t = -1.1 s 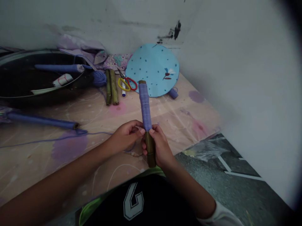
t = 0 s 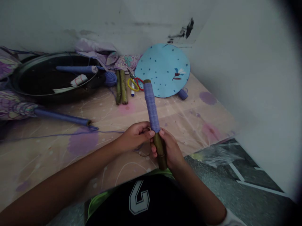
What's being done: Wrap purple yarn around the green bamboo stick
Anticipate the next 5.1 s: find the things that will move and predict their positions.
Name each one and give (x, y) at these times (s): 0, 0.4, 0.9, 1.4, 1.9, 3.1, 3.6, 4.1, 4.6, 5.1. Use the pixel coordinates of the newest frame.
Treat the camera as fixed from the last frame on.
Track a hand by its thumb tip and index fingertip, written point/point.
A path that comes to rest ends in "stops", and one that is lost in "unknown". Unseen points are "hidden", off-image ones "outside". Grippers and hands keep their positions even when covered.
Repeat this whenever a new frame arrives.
green bamboo stick wrapped in purple yarn: (155, 124) (152, 121) (154, 121) (151, 119) (151, 112) (141, 106) (141, 108) (144, 113) stops
purple yarn strand: (115, 132) (111, 132) (107, 132) (108, 131) (105, 131) (97, 131) (97, 131) (97, 132) (97, 132) (100, 132)
left hand: (157, 134)/(156, 134) (157, 133)/(156, 133) (154, 130)/(153, 131) (154, 130)/(151, 131) (157, 132)/(151, 133) (150, 124)/(149, 121) (151, 126)/(146, 124) (151, 131)/(150, 129) (153, 133)/(155, 127) (153, 133)/(153, 131)
right hand: (158, 130)/(154, 136) (158, 133)/(152, 134) (159, 130)/(152, 135) (159, 134)/(154, 134) (160, 135)/(151, 137) (161, 134)/(150, 138) (154, 143)/(151, 137) (156, 148)/(151, 143) (166, 144)/(156, 149) (155, 152)/(156, 142)

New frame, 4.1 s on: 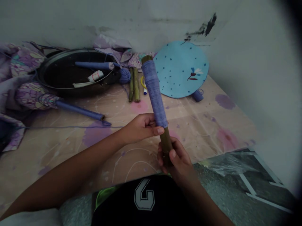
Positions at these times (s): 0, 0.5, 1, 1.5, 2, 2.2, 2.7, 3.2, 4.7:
green bamboo stick wrapped in purple yarn: (159, 113) (162, 114) (161, 115) (162, 115) (161, 114) (161, 113) (157, 112) (155, 111) (152, 110)
purple yarn strand: (114, 127) (116, 127) (117, 128) (116, 129) (113, 131) (104, 139) (106, 137) (106, 137) (106, 134)
left hand: (168, 132)/(165, 129) (173, 134)/(172, 128) (172, 134)/(169, 132) (171, 134)/(166, 132) (170, 133)/(171, 130) (171, 135)/(172, 132) (169, 126)/(163, 127) (167, 123)/(162, 125) (161, 119)/(159, 122)
right hand: (171, 150)/(164, 144) (182, 147)/(169, 150) (170, 154)/(170, 143) (174, 147)/(165, 143) (178, 146)/(167, 149) (176, 143)/(166, 157) (165, 149)/(181, 136) (166, 146)/(172, 135) (166, 145)/(185, 140)

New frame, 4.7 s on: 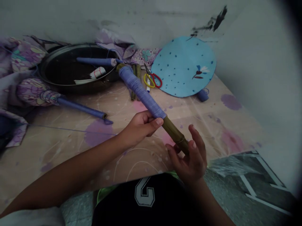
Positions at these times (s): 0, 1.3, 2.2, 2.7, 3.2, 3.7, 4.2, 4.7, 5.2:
green bamboo stick wrapped in purple yarn: (155, 110) (159, 103) (164, 107) (160, 108) (161, 111) (161, 112) (171, 126) (157, 106) (149, 98)
purple yarn strand: (108, 134) (106, 132) (108, 130) (107, 132) (107, 132) (106, 131) (108, 132) (107, 126) (113, 121)
left hand: (166, 120)/(163, 122) (169, 123)/(167, 124) (170, 126)/(167, 127) (170, 125)/(165, 126) (171, 130)/(169, 129) (169, 129)/(165, 130) (175, 145)/(171, 145) (163, 119)/(158, 125) (157, 112)/(152, 113)
right hand: (169, 146)/(191, 143) (176, 148)/(168, 135) (171, 143)/(162, 147) (177, 144)/(166, 142) (172, 142)/(166, 155) (178, 141)/(163, 144) (174, 140)/(165, 140) (162, 117)/(158, 119) (155, 109)/(155, 109)

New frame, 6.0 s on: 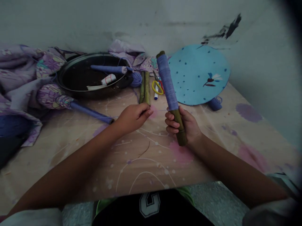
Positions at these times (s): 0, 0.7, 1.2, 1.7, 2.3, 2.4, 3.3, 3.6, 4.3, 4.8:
green bamboo stick wrapped in purple yarn: (172, 100) (191, 93) (176, 99) (173, 101) (163, 113) (163, 113) (163, 106) (164, 106) (161, 110) (155, 106)
purple yarn strand: (157, 110) hidden hidden (136, 126) (130, 129) (130, 129) (122, 134) (123, 134) (121, 133) (117, 127)
right hand: (177, 105)/(173, 115) (193, 98)/(187, 102) (181, 102)/(176, 108) (177, 107)/(173, 115) (168, 114)/(166, 124) (168, 114)/(165, 123) (167, 115)/(165, 117) (169, 114)/(165, 120) (167, 114)/(159, 123) (166, 117)/(159, 122)

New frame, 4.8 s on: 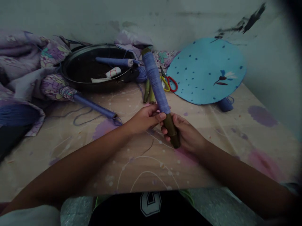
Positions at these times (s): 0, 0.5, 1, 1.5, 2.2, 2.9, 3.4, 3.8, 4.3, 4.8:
green bamboo stick wrapped in purple yarn: (162, 102) (158, 99) (158, 100) (157, 95) (156, 99) (158, 96) (160, 95) (156, 99) (156, 99) (161, 94)
left hand: (172, 116)/(168, 114) (170, 114)/(163, 114) (169, 113)/(161, 113) (168, 114)/(164, 114) (164, 114)/(160, 112) (166, 110)/(163, 111) (169, 112)/(165, 112) (171, 115)/(160, 111) (171, 115)/(160, 113) (170, 112)/(164, 114)
right hand: (174, 115)/(165, 120) (173, 118)/(166, 117) (174, 118)/(166, 117) (173, 118)/(163, 122) (173, 116)/(163, 120) (172, 119)/(169, 115) (174, 116)/(164, 119) (172, 125)/(166, 121) (173, 122)/(165, 120) (173, 116)/(164, 118)

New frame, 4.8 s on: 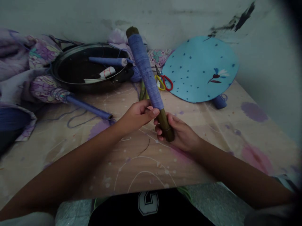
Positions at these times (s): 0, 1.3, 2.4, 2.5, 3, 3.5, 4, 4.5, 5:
green bamboo stick wrapped in purple yarn: (154, 94) (160, 105) (162, 110) (162, 110) (162, 107) (161, 106) (161, 105) (155, 103) (155, 102)
purple yarn strand: (113, 121) (115, 123) (120, 124) (120, 124) (121, 124) (122, 123) (118, 123) stops
left hand: (164, 111)/(158, 113) (168, 123)/(167, 124) (169, 127)/(165, 128) (169, 127)/(165, 128) (170, 127)/(164, 128) (168, 124)/(161, 126) (167, 124)/(165, 124) (165, 116)/(160, 118) (166, 118)/(160, 119)
right hand: (168, 115)/(159, 118) (170, 121)/(162, 127) (170, 125)/(164, 135) (170, 124)/(165, 135) (167, 125)/(161, 129) (166, 122)/(161, 128) (168, 119)/(161, 127) (164, 120)/(159, 124) (164, 115)/(157, 124)

